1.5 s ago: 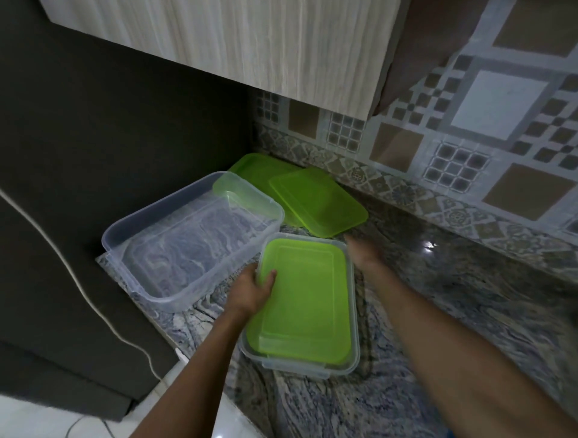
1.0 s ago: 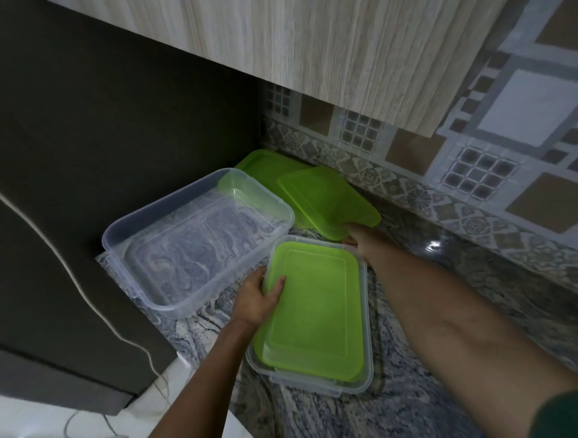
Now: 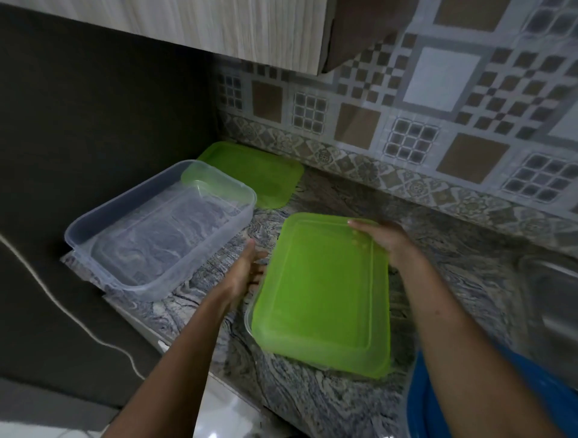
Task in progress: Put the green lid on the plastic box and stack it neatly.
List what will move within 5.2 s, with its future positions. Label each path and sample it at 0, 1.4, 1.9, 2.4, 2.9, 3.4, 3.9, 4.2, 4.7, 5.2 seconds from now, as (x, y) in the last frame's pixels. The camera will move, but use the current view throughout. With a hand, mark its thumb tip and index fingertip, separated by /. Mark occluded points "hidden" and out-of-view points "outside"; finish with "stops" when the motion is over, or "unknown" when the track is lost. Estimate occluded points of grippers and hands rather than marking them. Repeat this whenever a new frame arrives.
medium green lid: (325, 291) (322, 294) (321, 293) (316, 301) (306, 294) (304, 301) (302, 301) (299, 300) (297, 296) (298, 294)
medium clear plastic box: (312, 305) (318, 307) (316, 306) (311, 314) (301, 309) (300, 313) (298, 310) (296, 310) (296, 307) (296, 304)
left hand: (254, 238)/(274, 258) (293, 254)/(280, 240) (294, 253)/(278, 237) (274, 288)/(271, 284) (261, 274)/(253, 281) (258, 282)/(246, 290) (254, 287)/(245, 273) (254, 285)/(247, 273) (252, 283)/(247, 270) (246, 284)/(237, 277)
right hand: (345, 226)/(350, 227) (359, 227)/(357, 240) (348, 255)/(374, 252) (349, 271)/(354, 277) (326, 264)/(330, 263) (325, 288)/(334, 285) (322, 288)/(343, 271) (288, 254)/(293, 235) (276, 243)/(278, 225) (330, 263)/(349, 262)

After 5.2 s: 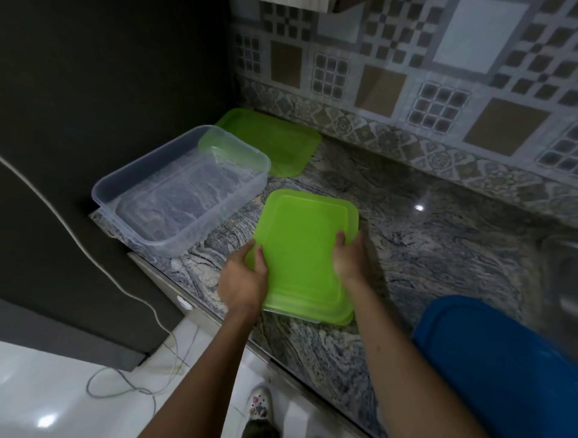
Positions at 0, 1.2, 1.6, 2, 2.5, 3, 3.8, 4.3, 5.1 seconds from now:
medium green lid: (304, 254) (230, 186) (180, 161) (153, 173) (160, 184) (161, 191) (161, 191) hidden hidden
medium clear plastic box: (303, 266) (232, 212) (186, 182) (163, 191) (169, 200) (170, 205) (170, 205) hidden hidden
large clear plastic box: (181, 189) (162, 193) (174, 207) (205, 221) (213, 217) (213, 220) (205, 229) (214, 230) (219, 227)
large green lid: (263, 142) (263, 142) (263, 142) (263, 142) (263, 142) (261, 140) (236, 143) (232, 220) (228, 218)
left hand: (256, 245)/(249, 239) (157, 174)/(144, 173) (144, 170)/(136, 175) (153, 200)/(147, 210) (173, 181)/(163, 185) (175, 183)/(168, 189) (144, 164)/(161, 175) (163, 184)/(160, 183) (170, 173)/(169, 166)
right hand: (341, 231)/(361, 232) (288, 187)/(299, 183) (242, 170)/(256, 165) (220, 180)/(232, 171) (239, 169)/(244, 171) (278, 154)/(273, 164) (297, 120)/(290, 117) (253, 140)/(272, 155) (267, 154)/(278, 157)

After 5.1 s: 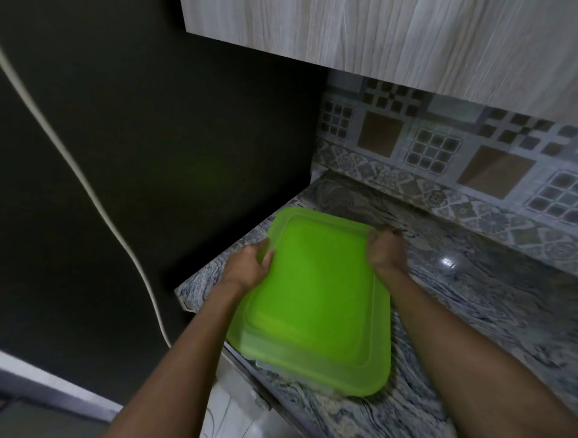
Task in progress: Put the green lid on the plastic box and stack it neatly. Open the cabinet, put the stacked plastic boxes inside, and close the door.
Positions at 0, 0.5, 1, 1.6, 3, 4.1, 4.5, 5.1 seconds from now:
large clear plastic box: (312, 312) (314, 311) (315, 310) (320, 311) outside outside outside hidden
large green lid: (313, 296) (317, 298) (316, 295) (322, 296) (540, 437) outside outside hidden
left hand: (274, 251)/(267, 239) (272, 255)/(260, 238) (271, 252)/(256, 241) (278, 260)/(257, 270) (463, 351)/(429, 343) (548, 412)/(524, 385) (561, 416)/(544, 385) unknown
right hand: (372, 232)/(380, 234) (303, 232)/(309, 217) (332, 279)/(347, 260) (370, 279)/(372, 289) outside outside outside unknown

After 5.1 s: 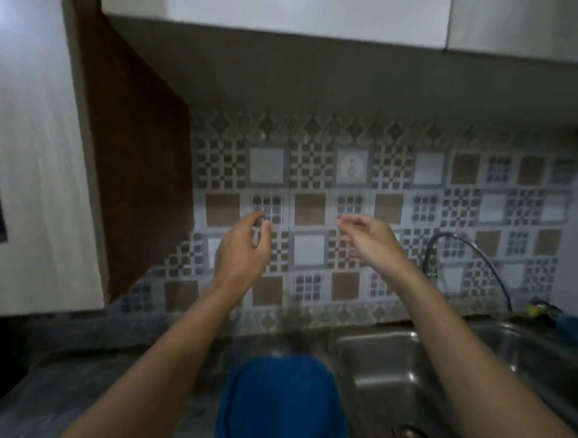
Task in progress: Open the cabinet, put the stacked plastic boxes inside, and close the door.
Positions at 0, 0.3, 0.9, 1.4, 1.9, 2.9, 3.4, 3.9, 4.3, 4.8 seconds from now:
white cabinet door: (280, 18) (280, 18) outside outside outside outside outside stops
left hand: (269, 221)/(268, 212) (373, 70)/(367, 46) (418, 48)/outside (464, 10)/outside unknown
right hand: (337, 217)/(335, 217) (427, 74)/(420, 74) (471, 30)/outside outside unknown

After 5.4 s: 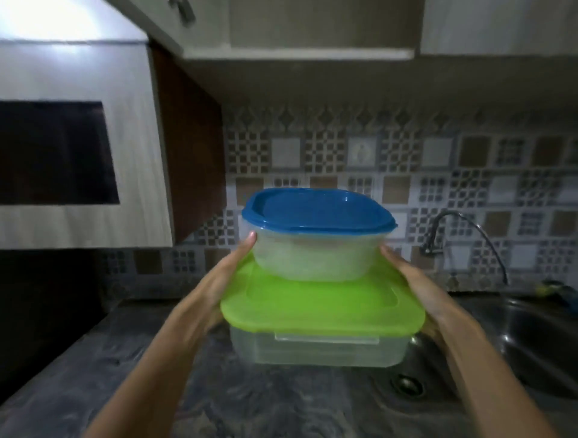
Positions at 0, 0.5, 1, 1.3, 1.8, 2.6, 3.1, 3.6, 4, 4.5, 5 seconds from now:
medium green lid: hidden (349, 25) outside outside hidden hidden hidden hidden hidden hidden hidden
medium clear plastic box: hidden (346, 65) outside outside hidden hidden hidden hidden hidden hidden hidden
large clear plastic box: (321, 339) outside outside outside (308, 9) (307, 17) (307, 17) (307, 17) (307, 17) hidden hidden
large green lid: (322, 296) outside outside outside outside (307, 4) (307, 4) (307, 4) (307, 4) hidden hidden
blue-lidded plastic container: (318, 232) outside outside outside outside outside outside outside hidden hidden hidden
white cabinet door: (158, 18) (158, 18) (158, 18) (158, 18) (158, 18) (158, 18) (158, 18) outside outside outside outside
left hand: (253, 236)/(274, 247) outside outside outside outside (267, 48)/(260, 41) outside unknown
right hand: (379, 244)/(366, 239) outside outside outside outside (305, 52)/(311, 49) outside unknown

